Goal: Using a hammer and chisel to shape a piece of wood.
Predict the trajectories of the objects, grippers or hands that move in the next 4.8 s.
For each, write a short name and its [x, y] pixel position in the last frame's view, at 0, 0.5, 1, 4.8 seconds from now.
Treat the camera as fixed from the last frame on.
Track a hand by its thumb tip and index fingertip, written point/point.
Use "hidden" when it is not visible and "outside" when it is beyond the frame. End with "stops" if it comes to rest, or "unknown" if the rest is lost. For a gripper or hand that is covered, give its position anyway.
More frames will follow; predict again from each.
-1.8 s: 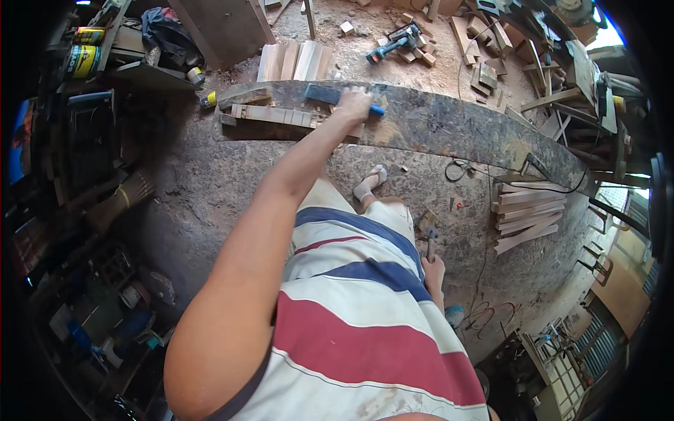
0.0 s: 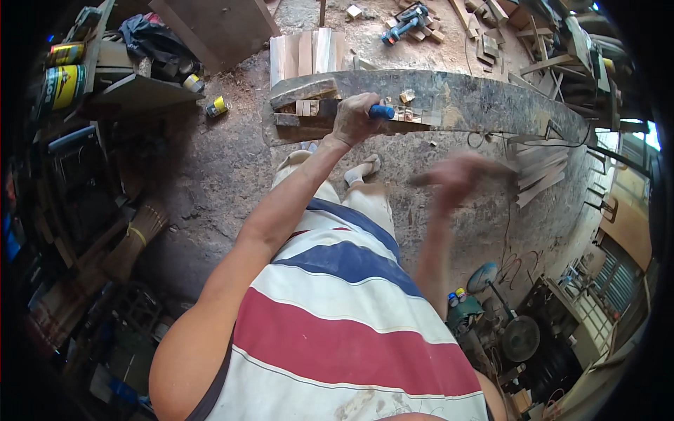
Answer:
blue-handled chisel: [356, 109] [349, 112] [340, 110] [338, 103]
claw hammer with wooden handle: [469, 172] [387, 148] [376, 151] [405, 182]
left hand: [380, 109]/[370, 104] [379, 109]/[370, 106] [372, 105]/[364, 102] [362, 103]/[356, 100]
right hand: [444, 151]/[438, 155] [454, 163]/[444, 168] [389, 152]/[393, 149] [390, 171]/[396, 170]

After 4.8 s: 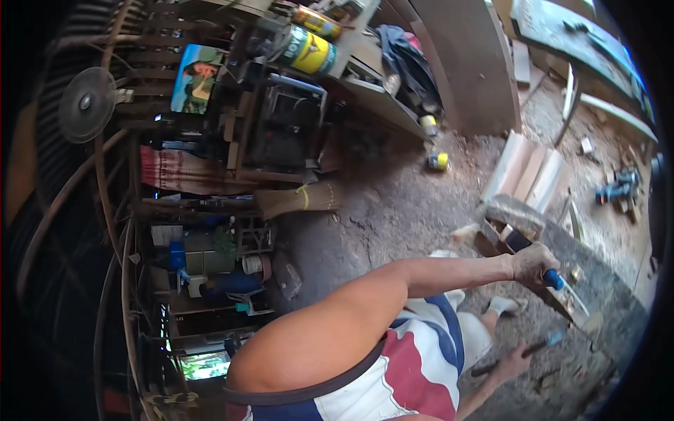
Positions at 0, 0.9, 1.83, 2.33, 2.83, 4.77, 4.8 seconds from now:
blue-handled chisel: [533, 259] [489, 272] [527, 268] [527, 272] [524, 269] [530, 260] [530, 259]
claw hammer with wooden handle: [520, 354] [512, 361] outside [545, 398] [519, 328] [544, 390] [547, 391]
left hand: [547, 274]/[546, 268] [502, 279]/[514, 255] [545, 281]/[541, 277] [545, 285]/[540, 283] [543, 288]/[537, 284] [549, 280]/[547, 271] [549, 280]/[548, 270]
right hand: [520, 337]/[525, 338] [511, 347]/[506, 354] [576, 399]/[570, 399] [542, 356]/[542, 357] [523, 339]/[522, 344] [552, 373]/[543, 384] [557, 375]/[548, 385]

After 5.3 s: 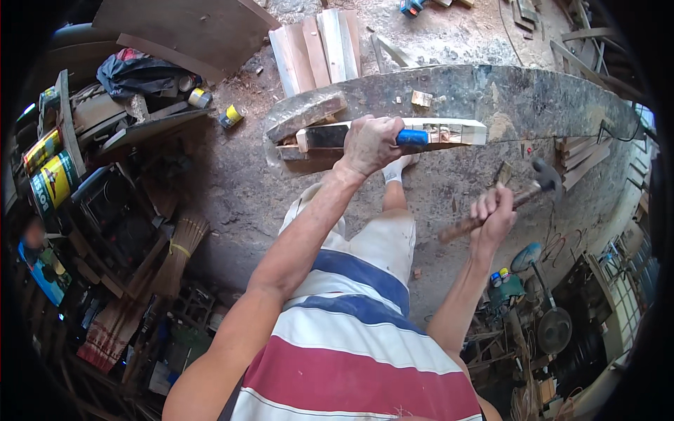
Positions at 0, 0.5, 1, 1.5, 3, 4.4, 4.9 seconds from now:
blue-handled chisel: [366, 137] [322, 143] [329, 140] [352, 123] [388, 102] [524, 148] [504, 102]
claw hammer with wooden handle: [505, 206] [472, 149] [430, 115] [499, 137] [511, 220] [509, 209] [533, 214]
notched piece of wood with saw cuts: [394, 129] [394, 129] [394, 129] [400, 122] [403, 119] [418, 116] [418, 116]
left hand: [408, 143]/[394, 131] [360, 126]/[349, 130] [351, 125]/[344, 144] [373, 129]/[372, 122] [427, 115]/[426, 99] [543, 155]/[536, 153] [534, 114]/[521, 104]
right hand: [490, 187]/[482, 192] [463, 150]/[469, 137] [425, 124]/[426, 103] [486, 137]/[485, 125] [510, 205]/[505, 207] [506, 211]/[502, 209] [532, 207]/[529, 205]

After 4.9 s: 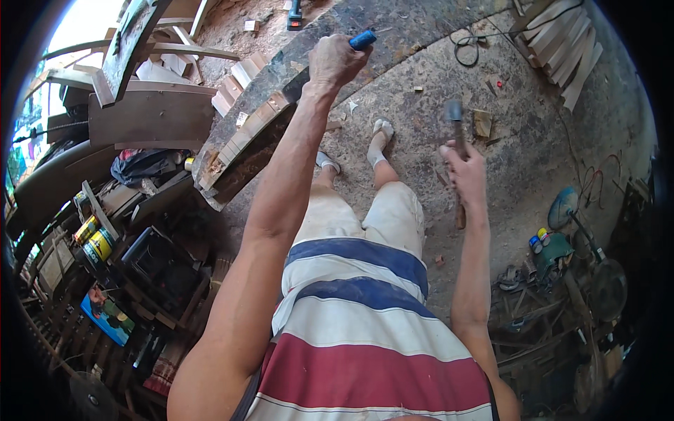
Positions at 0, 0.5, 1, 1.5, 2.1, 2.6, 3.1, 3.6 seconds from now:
blue-handled chisel: [327, 63] [335, 63] [324, 64] [323, 63] [337, 104] [272, 146] [256, 200] [252, 197]
claw hammer with wooden handle: [459, 156] [513, 119] [411, 96] [452, 84] [556, 106] [443, 209] [445, 201] [435, 206]
notched piece of wood with saw cuts: [247, 131] [247, 131] [247, 131] [247, 131] [247, 131] [241, 137] [230, 155] [230, 155]
left hand: [374, 46]/[358, 48] [378, 46]/[359, 48] [369, 41]/[355, 43] [364, 44]/[353, 43] [377, 102]/[373, 97] [295, 128]/[292, 113] [270, 183]/[266, 177] [270, 187]/[264, 187]
right hand: [449, 148]/[452, 147] [508, 83]/[506, 81] [439, 74]/[441, 79] [451, 65]/[452, 69] [541, 70]/[545, 79] [433, 199]/[434, 196] [437, 207]/[442, 207] [424, 207]/[430, 211]

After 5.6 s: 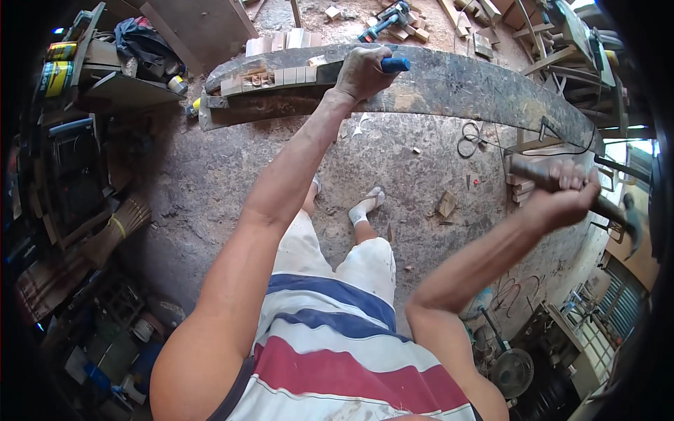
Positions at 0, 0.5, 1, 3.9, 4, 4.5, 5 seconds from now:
blue-handled chisel: [361, 69] [358, 69] [363, 69] [364, 66] [350, 65] [346, 65] [365, 73]
claw hammer with wooden handle: [579, 194] [557, 178] [438, 151] [431, 143] [424, 115] [454, 138] [457, 191]
left hand: [407, 63]/[393, 60] [399, 64]/[387, 61] [402, 66]/[392, 62] [399, 56]/[385, 57] [386, 61]/[372, 62] [382, 55]/[374, 54] [404, 65]/[388, 66]
right hand: [569, 156]/[557, 170] [543, 149]/[532, 154] [460, 127]/[454, 137] [483, 112]/[478, 118] [410, 115]/[414, 119] [436, 133]/[434, 141] [441, 184]/[444, 191]

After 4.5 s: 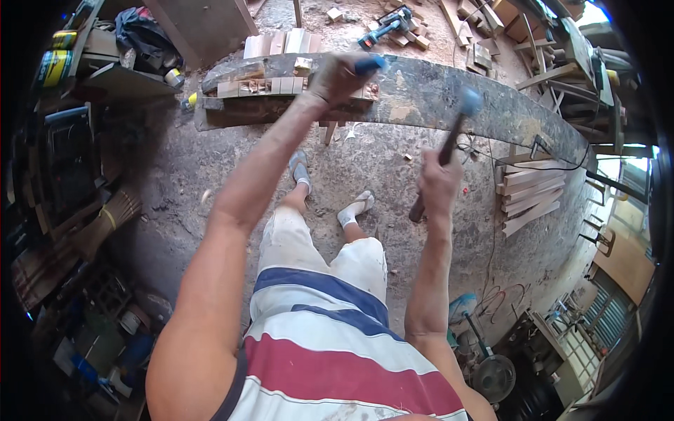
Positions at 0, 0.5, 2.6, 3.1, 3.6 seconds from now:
blue-handled chisel: [343, 74] [362, 84] [352, 82] stops
claw hammer with wooden handle: [445, 154] [444, 204] [544, 187] [549, 205] [441, 164]
left hand: [380, 67]/[372, 65] [401, 79]/[385, 78] [380, 75]/[371, 76] [383, 77]/[374, 77] [382, 83]/[378, 79]
right hand: [427, 148]/[425, 155] [429, 197]/[431, 204] [528, 153]/[512, 170] [523, 157]/[513, 169] [450, 137]/[441, 146]

